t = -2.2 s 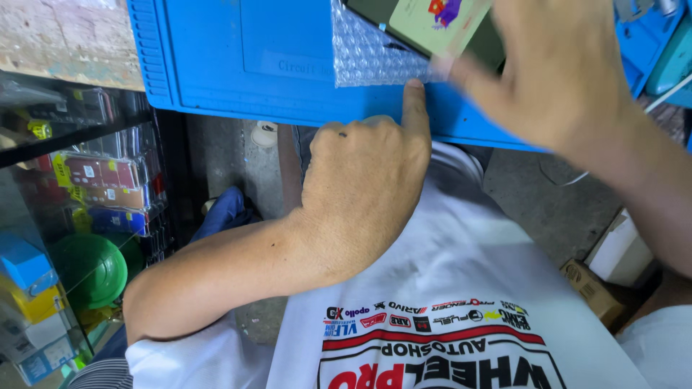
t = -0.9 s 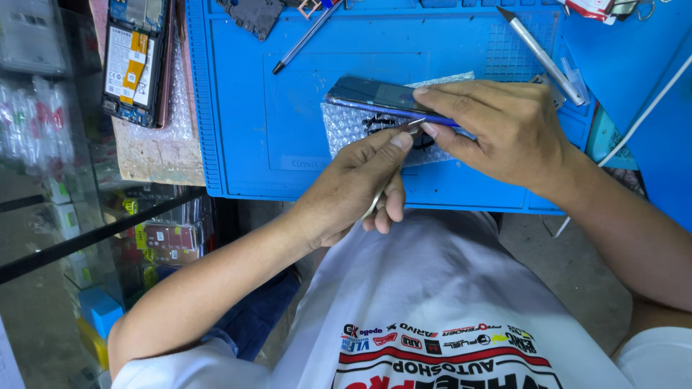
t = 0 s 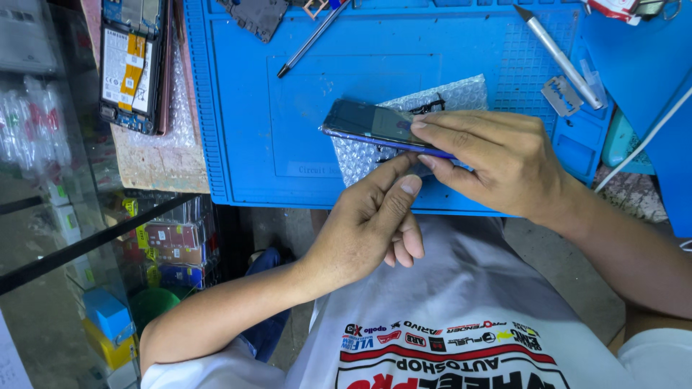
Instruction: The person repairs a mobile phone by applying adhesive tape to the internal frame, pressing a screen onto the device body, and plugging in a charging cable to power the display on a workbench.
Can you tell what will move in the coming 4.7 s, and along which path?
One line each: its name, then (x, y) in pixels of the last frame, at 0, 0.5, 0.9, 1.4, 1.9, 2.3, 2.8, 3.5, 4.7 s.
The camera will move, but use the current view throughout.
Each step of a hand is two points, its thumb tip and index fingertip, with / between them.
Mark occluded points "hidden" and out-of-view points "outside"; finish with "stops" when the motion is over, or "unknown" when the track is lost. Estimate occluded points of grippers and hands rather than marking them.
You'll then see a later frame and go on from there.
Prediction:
blue smartphone: (398, 132) (395, 132) (394, 131) (393, 128) (398, 121) (400, 116) (404, 110) (407, 103) (423, 115)
roll of clear tape: hidden hidden hidden hidden hidden hidden hidden (400, 132) (407, 146)
left hand: (410, 181)/(421, 156) (411, 179)/(429, 158) (405, 158)/(425, 173) (407, 149)/(425, 165) (412, 134)/(423, 163) (407, 148)/(398, 129) (399, 145)/(382, 78) (397, 136)/(386, 69) (405, 152)/(405, 74)
right hand: (427, 158)/(419, 127) (428, 153)/(419, 126) (428, 149)/(418, 124) (423, 139)/(416, 115) (423, 131)/(423, 117) (423, 124)/(430, 114) (498, 83)/(510, 81) (545, 109)/(582, 86) (529, 151)/(539, 146)

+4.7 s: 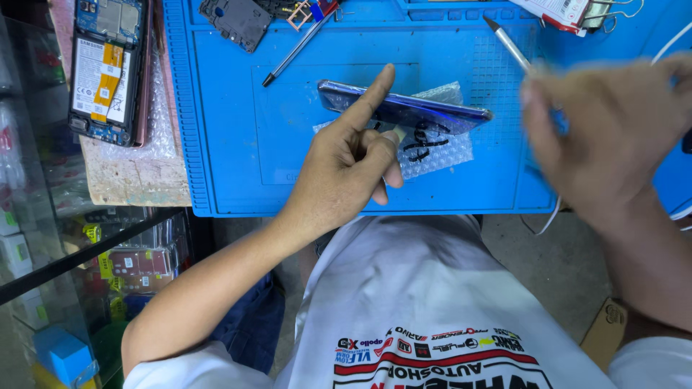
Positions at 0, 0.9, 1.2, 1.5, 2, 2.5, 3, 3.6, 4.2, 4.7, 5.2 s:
blue smartphone: (404, 108) (404, 96) (385, 132) (347, 251) (428, 190) (427, 195) (418, 193) (425, 185) (424, 190) (425, 179) (430, 153)
roll of clear tape: (391, 138) (244, 109) (243, 119) stops
razor blade: hidden hidden hidden (458, 122) (458, 122) (458, 122) (458, 122) (458, 122) (469, 113) hidden hidden
left hand: (390, 143)/(386, 72) (289, 137)/(266, 66) (337, 233)/(259, 112) (318, 214)/(343, 138) (389, 245)/(337, 186) (413, 214)/(410, 196) (402, 217)/(401, 203) (429, 229)/(424, 216) (441, 242)/(440, 227) (442, 235)/(447, 219) (444, 216)/(449, 201)
right hand: (502, 138)/(511, 132) (423, 116)/(434, 94) (432, 150)/(407, 139) (445, 268)/(425, 201) (440, 219)/(434, 194) (439, 204)/(438, 215) (479, 212)/(507, 180) (547, 73)/(563, 68) (469, 110)/(481, 99) outside outside

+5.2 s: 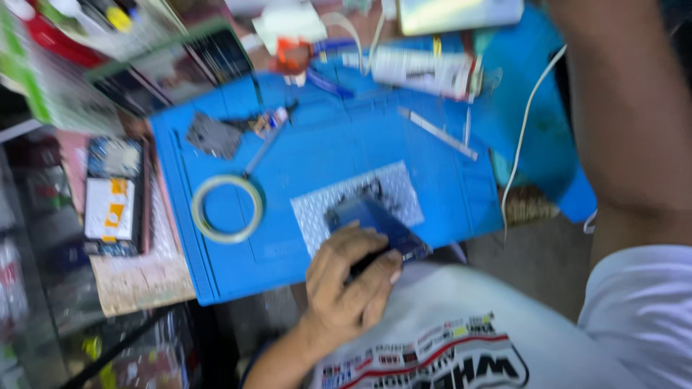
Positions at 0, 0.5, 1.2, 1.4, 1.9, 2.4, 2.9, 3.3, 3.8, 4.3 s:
blue smartphone: (375, 227) (380, 252) (376, 269) (377, 269) (376, 277) (377, 276) stops
silver craft knife: (439, 134) (456, 164) (508, 198) (530, 292) (494, 268) (505, 270) (508, 270) (508, 266) (505, 277) (510, 276)
left hand: (398, 271)/(394, 259) (389, 280)/(380, 270) (380, 281)/(361, 272) (381, 284)/(363, 278) (386, 293)/(365, 286) (385, 290)/(367, 285) (387, 290)/(366, 283) (385, 288)/(365, 280) (390, 292)/(370, 287) (388, 288)/(368, 280)
right hand: (453, 34)/(460, 14) (462, 178)/(471, 171) (458, 217)/(454, 206) (453, 315)/(469, 298) (409, 306)/(415, 305) stops

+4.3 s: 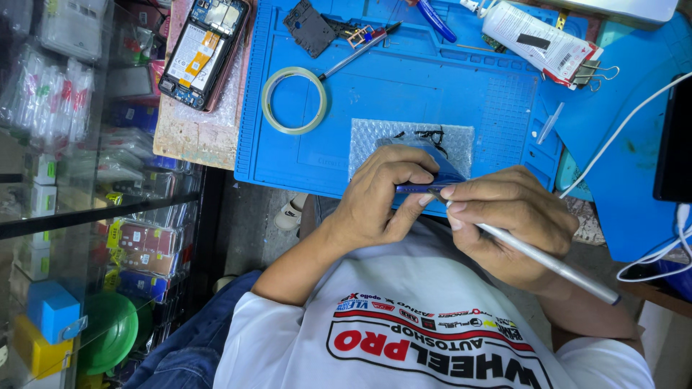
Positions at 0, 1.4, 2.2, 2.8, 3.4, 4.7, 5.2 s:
blue smartphone: (437, 176) (384, 180) (406, 147) (417, 151) (451, 119) (346, 167) (385, 143)
silver craft knife: (536, 256) (427, 88) stops
white charging cable: (609, 142) (609, 142) (609, 142) (685, 220) (655, 156) (588, 208) (644, 158)
left hand: (435, 194)/(424, 174) (392, 209)/(351, 187) (389, 143)/(413, 120) (407, 147)/(428, 120) (433, 77)/(463, 77) (379, 176)/(372, 140) (337, 112)/(389, 110)
right hand: (450, 209)/(466, 206) (401, 227)/(392, 198) (537, 270)/(514, 273) (542, 255)/(550, 248) (517, 224)/(548, 228) (452, 195)/(457, 194) (452, 203)/(453, 198)

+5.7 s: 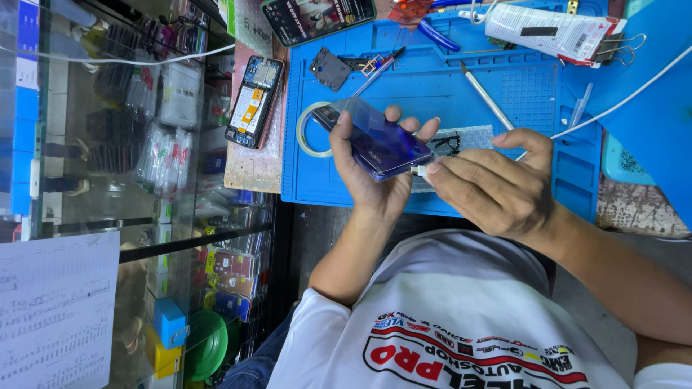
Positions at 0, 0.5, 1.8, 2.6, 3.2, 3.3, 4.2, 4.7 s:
blue smartphone: (375, 138) (354, 139) (480, 83) (477, 108) (481, 110) (482, 114) (478, 117) (479, 120)
white charging cable: (605, 112) (596, 109) (659, 85) (615, 91) (605, 106) (614, 103) (578, 120) (602, 112)
left hand: (339, 116)/(379, 113) (338, 129)/(365, 109) (412, 95)/(453, 86) (437, 128)/(464, 111) (437, 134)/(463, 117) (439, 135)/(463, 120) (433, 138)/(458, 124) (436, 141)/(460, 126)
right hand: (437, 180)/(431, 169) (444, 182)/(436, 170) (493, 139)/(492, 98) (487, 170)/(489, 130) (477, 185)/(488, 139) (477, 185)/(488, 139) (475, 188)/(485, 140) (473, 194)/(485, 147)

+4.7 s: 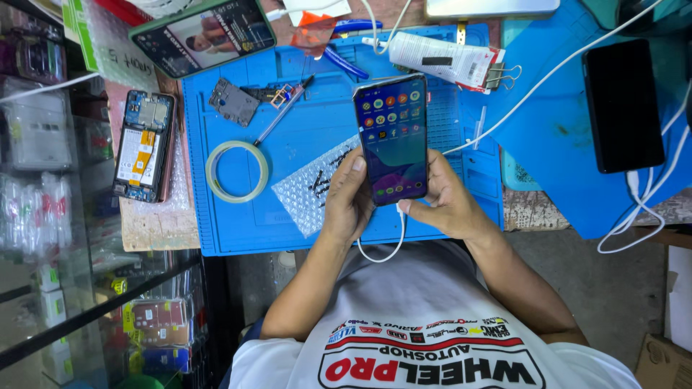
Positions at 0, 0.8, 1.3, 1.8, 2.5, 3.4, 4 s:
blue smartphone: (394, 139) (651, 159) (626, 88) (620, 70) (624, 80) stops
roll of clear tape: (237, 171) (237, 171) (237, 171) (237, 171) (237, 171) (238, 66) hidden
bubble wrap pouch with black writing: (319, 189) (396, 155) (382, 159) (340, 164) (346, 182) (335, 161) (335, 161)
white charging cable: (497, 124) (516, 224) (501, 194) (508, 208) (500, 132) stops
left hand: (357, 161)/(378, 141) (441, 185)/(442, 147) (420, 195)/(417, 154) (395, 217)/(395, 170) (328, 225)/(314, 153) (254, 122)/(245, 103) unknown
right hand: (402, 206)/(405, 159) (594, 203)/(679, 162) (577, 132)/(655, 81) (589, 122)/(631, 94) (447, 225)/(454, 202) (423, 201)/(423, 179) (427, 181)/(427, 163)

